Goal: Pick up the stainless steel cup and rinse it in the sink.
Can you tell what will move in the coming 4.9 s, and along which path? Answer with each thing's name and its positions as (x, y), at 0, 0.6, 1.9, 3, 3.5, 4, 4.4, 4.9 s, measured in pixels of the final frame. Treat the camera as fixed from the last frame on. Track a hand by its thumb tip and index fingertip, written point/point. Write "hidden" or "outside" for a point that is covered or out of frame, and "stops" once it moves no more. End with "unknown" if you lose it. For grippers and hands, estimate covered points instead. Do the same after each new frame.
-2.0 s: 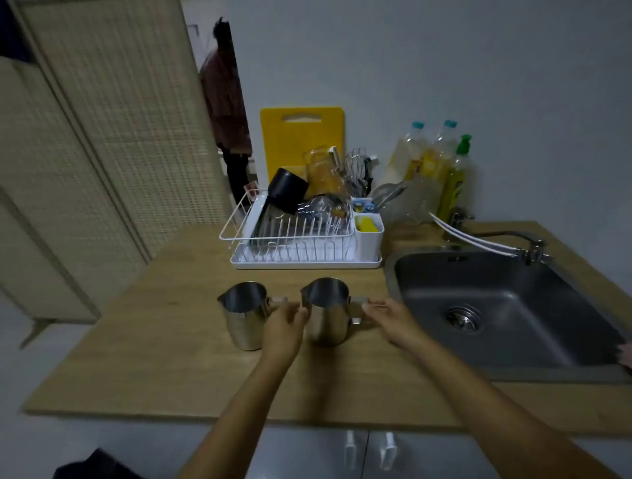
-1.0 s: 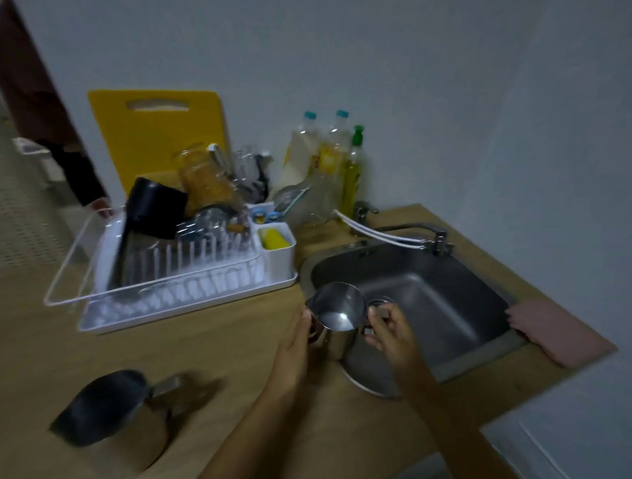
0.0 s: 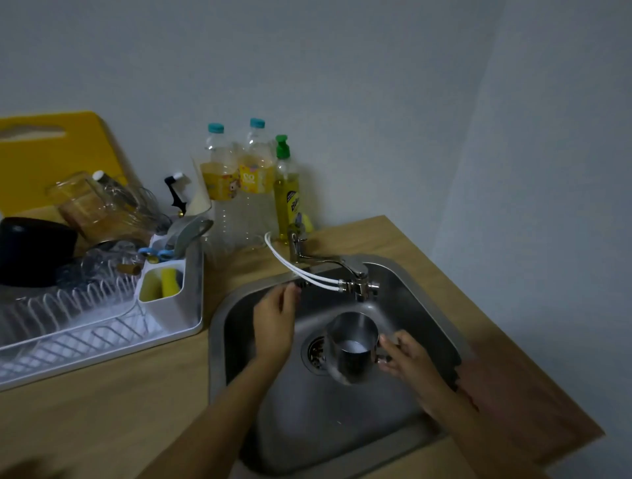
stainless steel cup: (352, 347) (346, 348) (351, 350) (356, 354) (385, 362) (411, 350) (407, 350) (362, 366)
left hand: (292, 288)/(303, 295) (303, 241)/(306, 239) (305, 229)/(304, 226) (340, 336)/(347, 335) (365, 375)/(375, 367) (383, 368)/(403, 375) (382, 365)/(404, 376) (344, 348)/(348, 347)
right hand: (380, 340)/(386, 350) (376, 340)/(376, 348) (381, 343)/(381, 349) (387, 338)/(383, 344) (386, 326)/(391, 326) (382, 310)/(395, 320) (385, 314)/(408, 325) (388, 346)/(381, 352)

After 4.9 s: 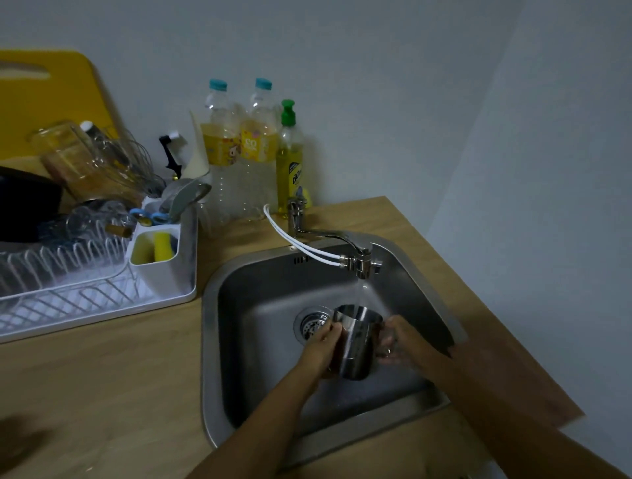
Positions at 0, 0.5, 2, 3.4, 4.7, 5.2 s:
stainless steel cup: (357, 342) (343, 324) (339, 319) (404, 339) (351, 324) (351, 317)
left hand: (340, 324)/(344, 323) (332, 314)/(333, 303) (319, 316)/(320, 295) (380, 332)/(399, 353) (328, 318)/(337, 310) (327, 313)/(336, 322)
right hand: (383, 324)/(376, 329) (365, 314)/(361, 322) (367, 326)/(365, 328) (387, 299)/(401, 315) (365, 350)/(378, 339) (366, 305)/(381, 314)

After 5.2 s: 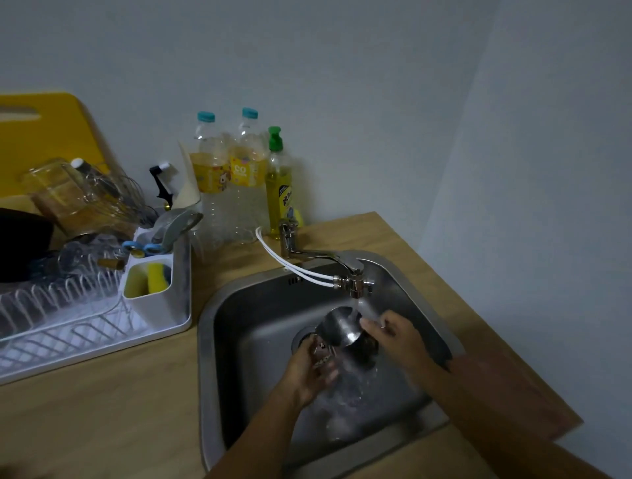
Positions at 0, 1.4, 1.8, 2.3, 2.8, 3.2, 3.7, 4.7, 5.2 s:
stainless steel cup: (348, 337) (365, 340) (355, 326) (337, 343) (332, 340) (390, 353) (410, 341) (362, 361) (345, 361)
left hand: (324, 334)/(334, 343) (347, 337)/(358, 334) (343, 332)/(347, 314) (323, 329)/(329, 330) (323, 334)/(316, 321) (366, 352)/(390, 378) (380, 342)/(423, 372) (349, 360)/(356, 369) (338, 364)/(341, 362)
right hand: (362, 324)/(377, 333) (376, 336)/(394, 351) (373, 331)/(394, 342) (362, 333)/(361, 346) (361, 330)/(359, 338) (390, 310)/(396, 318) (388, 296)/(400, 301) (363, 323)/(376, 342) (366, 338)/(369, 342)

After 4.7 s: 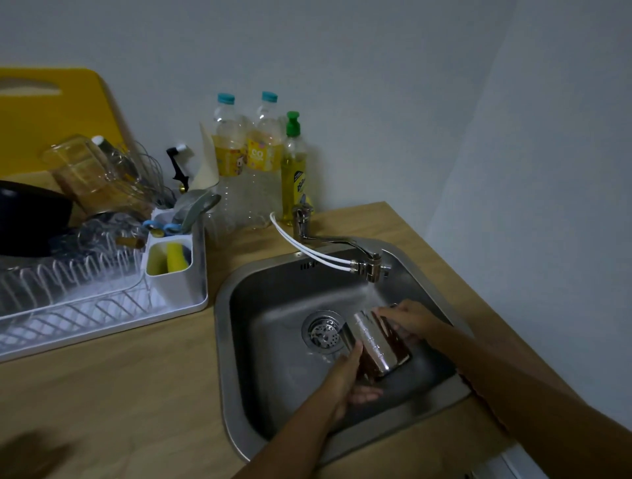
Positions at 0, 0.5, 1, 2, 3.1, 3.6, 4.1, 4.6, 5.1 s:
stainless steel cup: (376, 343) (358, 343) (373, 328) (351, 331) (365, 339) (357, 355) (328, 345) (324, 342) (326, 339)
left hand: (364, 341)/(370, 350) (353, 345)/(355, 343) (359, 343)/(363, 322) (348, 315)/(348, 309) (352, 322)/(351, 315) (330, 350)/(343, 357) (321, 361)/(332, 353) (314, 356)/(333, 356) (319, 358)/(335, 357)
right hand: (377, 307)/(389, 325) (379, 322)/(381, 326) (386, 332)/(407, 333) (376, 321)/(375, 334) (386, 314)/(392, 327) (358, 317)/(363, 314) (310, 308)/(317, 302) (304, 310)/(317, 306) (305, 311)/(317, 305)

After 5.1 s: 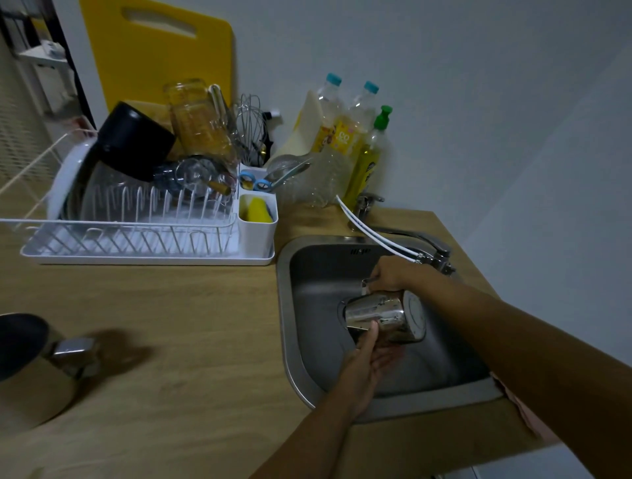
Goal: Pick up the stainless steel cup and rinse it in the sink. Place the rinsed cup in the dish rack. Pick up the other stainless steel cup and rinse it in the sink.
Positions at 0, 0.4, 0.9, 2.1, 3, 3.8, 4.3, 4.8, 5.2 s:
stainless steel cup: (384, 317) (383, 316) (378, 316) (230, 170) (115, 174) (121, 209) (115, 212) stops
stainless steel cup: (30, 370) (30, 370) (30, 370) (30, 370) (30, 370) (30, 370) (30, 370) (98, 344) (291, 316)
left hand: (380, 330)/(392, 334) (378, 331)/(391, 336) (377, 330)/(384, 331) (202, 179)/(210, 175) (79, 154)/(78, 124) (102, 206)/(91, 176) outside (32, 353)/(58, 322) (262, 311)/(278, 303)
right hand: (368, 288)/(374, 286) (366, 287)/(373, 285) (361, 280)/(371, 283) (284, 150)/(269, 157) (163, 180)/(154, 157) (156, 211)/(149, 207) (92, 313)/(86, 317) (124, 321)/(134, 317) (329, 300)/(325, 314)

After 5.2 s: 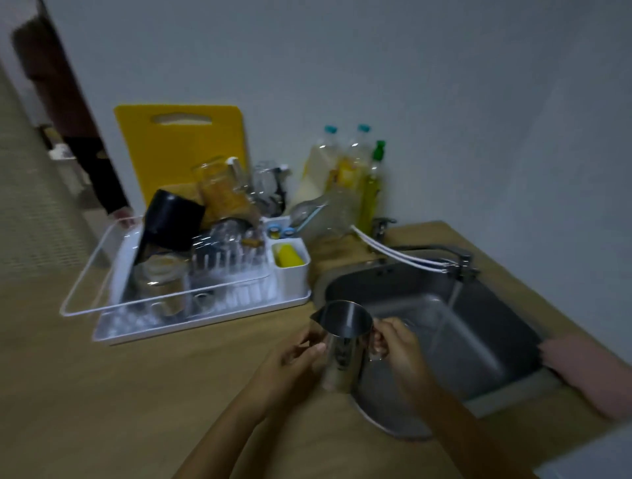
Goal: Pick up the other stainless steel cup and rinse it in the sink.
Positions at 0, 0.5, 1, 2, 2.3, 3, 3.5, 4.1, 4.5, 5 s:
stainless steel cup: (344, 346) (449, 335) (465, 319) (443, 325) (449, 307) (479, 337) (485, 330) (483, 333) (467, 325) (452, 326)
left hand: (322, 346)/(334, 335) (435, 334)/(438, 323) (451, 320)/(454, 308) (444, 319)/(436, 304) (438, 316)/(434, 293) (472, 346)/(462, 343) (475, 339)/(480, 345) (469, 341)/(478, 346) (447, 318)/(455, 332) (449, 311)/(443, 311)
right hand: (375, 324)/(376, 337) (469, 316)/(470, 326) (477, 300)/(483, 306) (464, 320)/(451, 322) (468, 302)/(471, 303) (470, 306)/(472, 308) (452, 301)/(450, 300) (450, 304)/(452, 307) (459, 297)/(463, 306) (469, 312)/(473, 318)

